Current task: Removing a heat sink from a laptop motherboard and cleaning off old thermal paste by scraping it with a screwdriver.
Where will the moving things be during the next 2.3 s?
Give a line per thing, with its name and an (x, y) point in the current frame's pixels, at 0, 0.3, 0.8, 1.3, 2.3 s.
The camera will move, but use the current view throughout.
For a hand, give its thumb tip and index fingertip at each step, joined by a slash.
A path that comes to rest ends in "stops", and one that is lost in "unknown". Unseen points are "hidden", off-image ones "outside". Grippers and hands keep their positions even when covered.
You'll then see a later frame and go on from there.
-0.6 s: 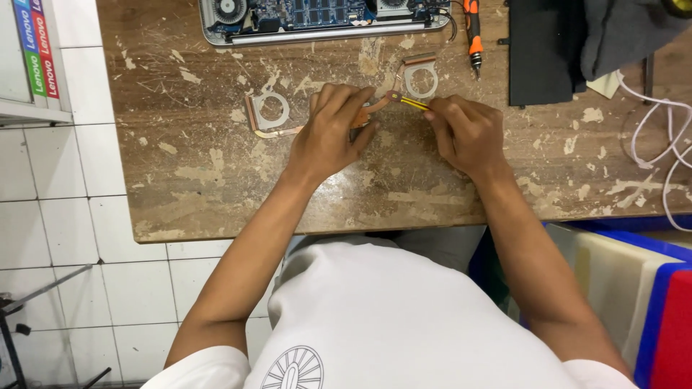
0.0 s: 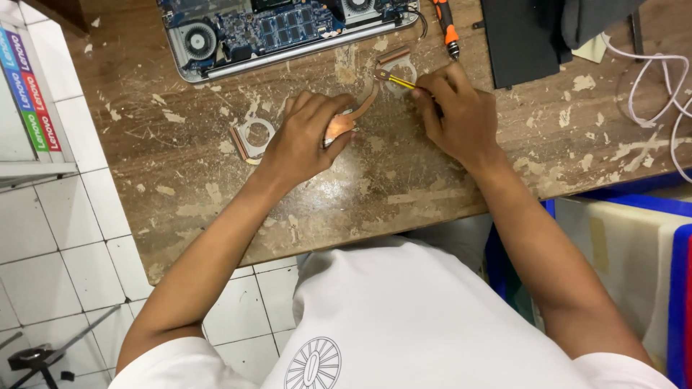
yellow and black screwdriver: (412, 86) (419, 79) (415, 56) (412, 67) (412, 61)
left hand: (354, 135)/(351, 99) (355, 128)/(350, 81) (352, 128)/(344, 80) stops
right hand: (415, 87)/(417, 86) (417, 78)/(421, 75) (412, 55)/(421, 53) (406, 65)/(415, 64) (406, 62)/(415, 60)

